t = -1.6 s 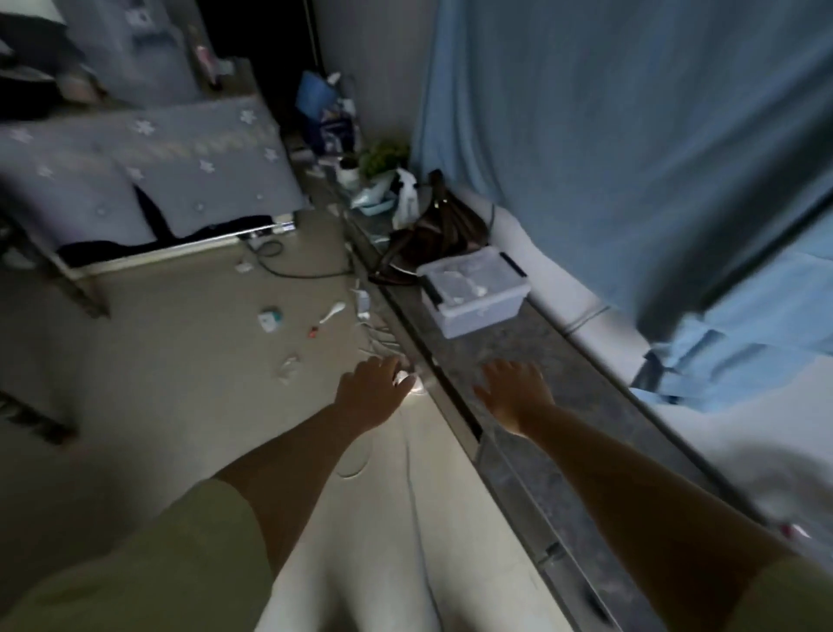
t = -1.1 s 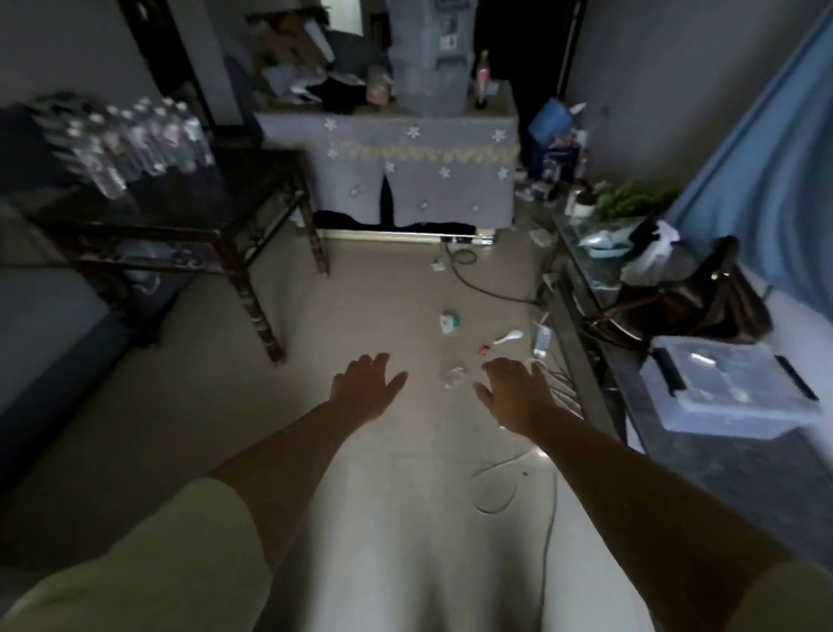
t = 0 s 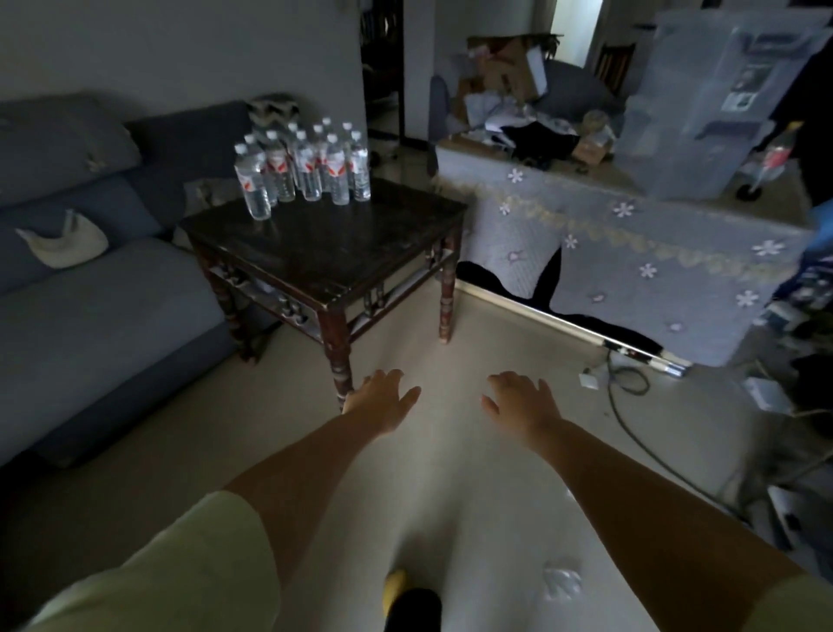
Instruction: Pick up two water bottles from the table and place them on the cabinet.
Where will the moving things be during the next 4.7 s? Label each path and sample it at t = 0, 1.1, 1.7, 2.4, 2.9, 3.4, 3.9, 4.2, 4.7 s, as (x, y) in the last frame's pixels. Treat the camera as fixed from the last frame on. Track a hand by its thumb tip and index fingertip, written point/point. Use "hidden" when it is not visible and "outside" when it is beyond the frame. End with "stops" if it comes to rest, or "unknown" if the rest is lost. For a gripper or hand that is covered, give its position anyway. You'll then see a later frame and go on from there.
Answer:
clear water bottle with red label: (338, 172) (338, 172) (338, 172) (328, 173) (332, 179) (359, 171) (466, 172) (551, 202) (677, 275)
clear water bottle with red label: (359, 168) (359, 168) (359, 168) (347, 158) (356, 164) (398, 158) (503, 171) (595, 204) (711, 314)
left hand: (417, 387)/(399, 373) (395, 193)/(380, 196) (352, 178)/(336, 178) (345, 175)/(327, 176) (347, 180)/(332, 184) (371, 177)/(358, 178) (470, 184)/(466, 181) (550, 214)/(547, 211) (654, 284)/(667, 284)
right hand: (483, 395)/(491, 381) (437, 185)/(441, 186) (380, 169)/(385, 164) (345, 174)/(345, 171) (355, 181)/(357, 178) (394, 175)/(402, 174) (492, 187)/(509, 188) (578, 219)/(594, 220) (680, 310)/(717, 339)

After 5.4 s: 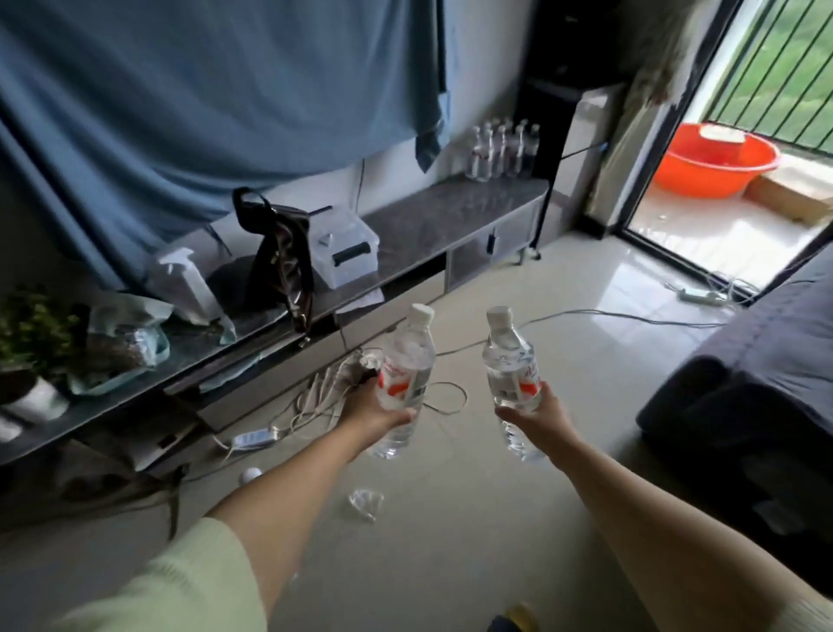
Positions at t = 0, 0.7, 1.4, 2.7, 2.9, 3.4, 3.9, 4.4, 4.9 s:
clear water bottle with red label: (402, 381) (561, 285) (576, 197) (536, 130) (533, 138) (518, 164) (516, 167) (530, 139) (530, 139)
clear water bottle with red label: (514, 383) (644, 296) (640, 202) (563, 126) (554, 140) (537, 162) (537, 166) (544, 143) (544, 143)
left hand: (418, 416)/(403, 388) (569, 309)/(553, 299) (583, 214)/(571, 210) (547, 135)/(535, 140) (543, 146)/(534, 144) (527, 168)/(511, 168) (527, 172)/(508, 172) (531, 117)/(518, 116) (525, 76)/(510, 76)
right hand: (498, 415)/(514, 398) (624, 314)/(638, 306) (624, 216)/(633, 213) (561, 136)/(564, 133) (551, 148)/(554, 146) (530, 167)/(539, 161) (532, 170)/(539, 171) (549, 114)/(550, 105) (536, 77)/(526, 74)

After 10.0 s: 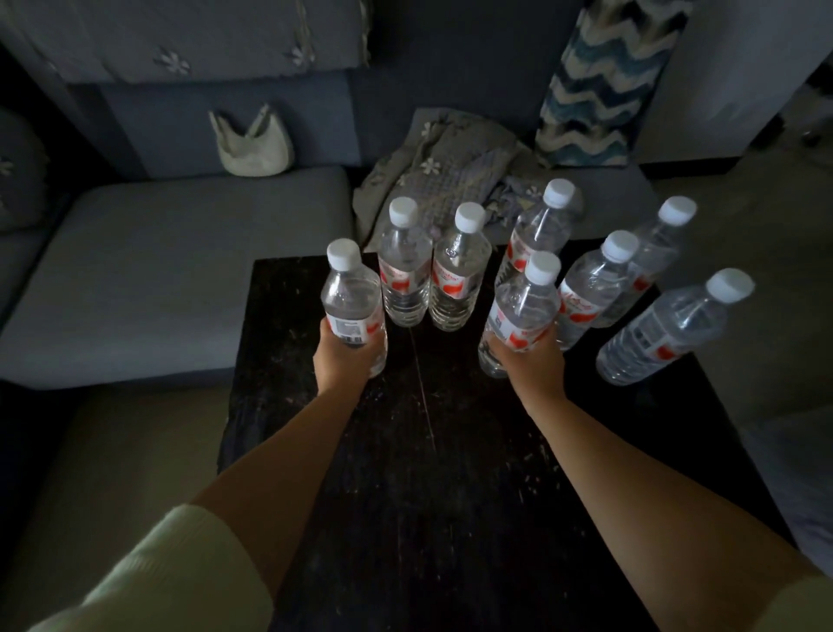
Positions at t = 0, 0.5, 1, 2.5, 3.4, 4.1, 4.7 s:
clear water bottle with red label: (354, 311) (391, 358) (629, 490) hidden hidden hidden hidden
clear water bottle with red label: (521, 317) (546, 378) (813, 595) hidden hidden hidden hidden
left hand: (384, 333)/(350, 315) (421, 379)/(397, 360) (662, 538)/(613, 475) unknown
right hand: (487, 332)/(516, 310) (512, 399)/(548, 373) (762, 605)/(821, 605) unknown

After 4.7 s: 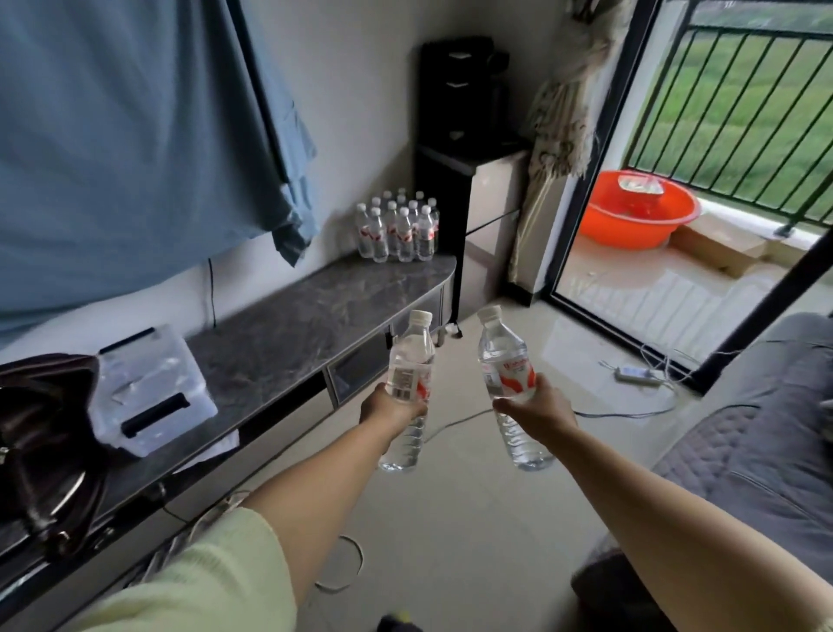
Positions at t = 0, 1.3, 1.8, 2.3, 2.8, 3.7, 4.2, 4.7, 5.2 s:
clear water bottle with red label: (407, 388) (406, 227) (375, 234) (366, 246) (371, 247) (371, 232) (371, 232) hidden hidden
clear water bottle with red label: (513, 387) (457, 213) (407, 227) (394, 243) (397, 247) (394, 241) (394, 241) hidden hidden
left hand: (430, 408)/(414, 397) (421, 230)/(409, 235) (387, 236)/(377, 238) (376, 249)/(363, 249) (381, 251)/(370, 243) (379, 207)/(372, 208) (377, 187)/(365, 193) (356, 218)/(337, 228) (370, 334)/(357, 358)
right hand: (493, 403)/(517, 388) (449, 222)/(461, 219) (399, 233)/(412, 232) (384, 249)/(399, 247) (387, 254)/(404, 250) (387, 209)/(392, 209) (386, 196)/(378, 194) (365, 208)/(359, 214) (355, 305)/(344, 315)

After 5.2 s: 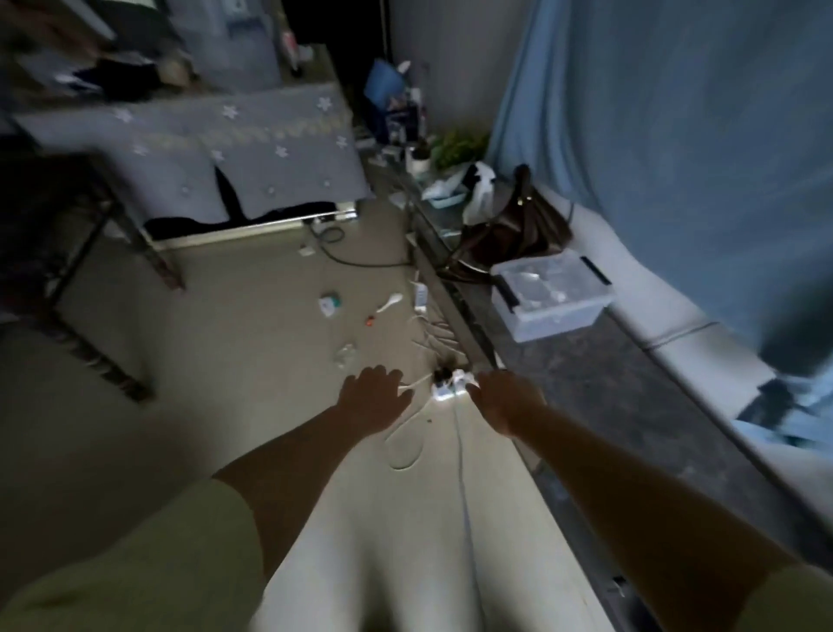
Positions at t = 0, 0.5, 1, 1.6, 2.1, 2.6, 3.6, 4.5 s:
left hand: (409, 389)/(395, 377) (148, 393)/(136, 390) (86, 284)/(76, 293) (16, 223)/(11, 234) outside outside outside outside
right hand: (468, 385)/(473, 382) (219, 363)/(240, 356) (146, 266)/(165, 264) (61, 215)/(77, 214) (6, 178)/(23, 182) outside outside outside

